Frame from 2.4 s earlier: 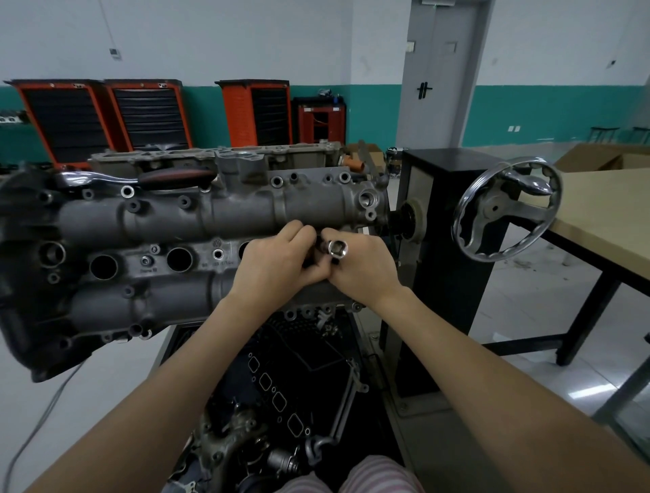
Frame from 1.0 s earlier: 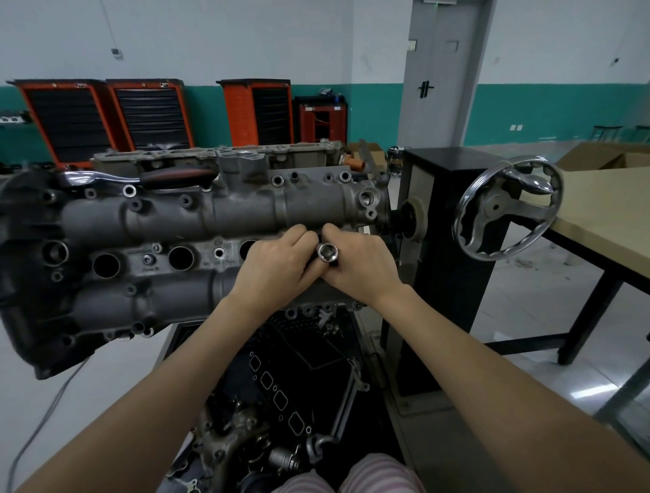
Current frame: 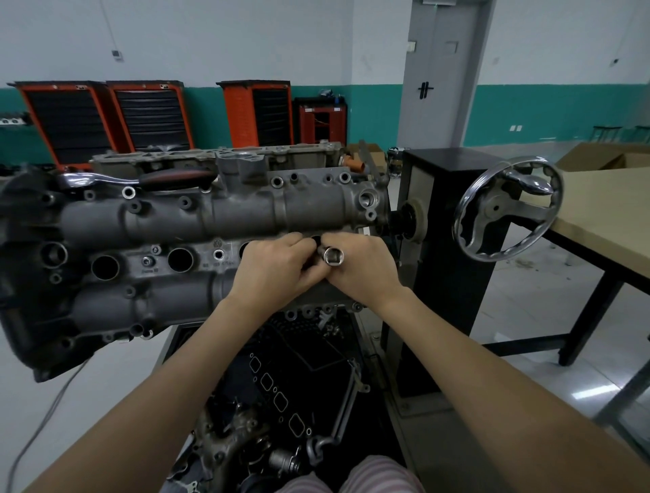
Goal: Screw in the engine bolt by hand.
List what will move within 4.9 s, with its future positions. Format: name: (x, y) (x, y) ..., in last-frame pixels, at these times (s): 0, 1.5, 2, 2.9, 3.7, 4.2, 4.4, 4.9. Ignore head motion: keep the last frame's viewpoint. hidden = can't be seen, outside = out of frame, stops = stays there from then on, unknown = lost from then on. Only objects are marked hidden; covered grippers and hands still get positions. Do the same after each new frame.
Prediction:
chrome socket with extension bar: (332, 255) (332, 256) (328, 250) (327, 247) (328, 253) (327, 254) (323, 244) (330, 258)

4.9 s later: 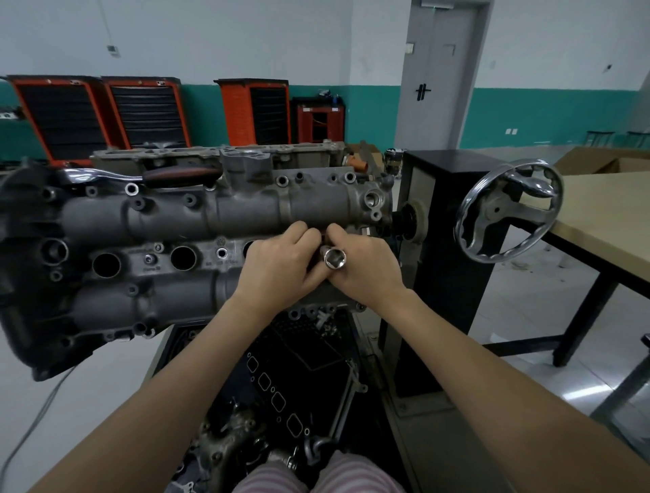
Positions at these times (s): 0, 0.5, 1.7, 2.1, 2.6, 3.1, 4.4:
chrome socket with extension bar: (334, 258) (337, 241) (340, 251) (338, 255) (340, 243) (337, 259) (332, 251)

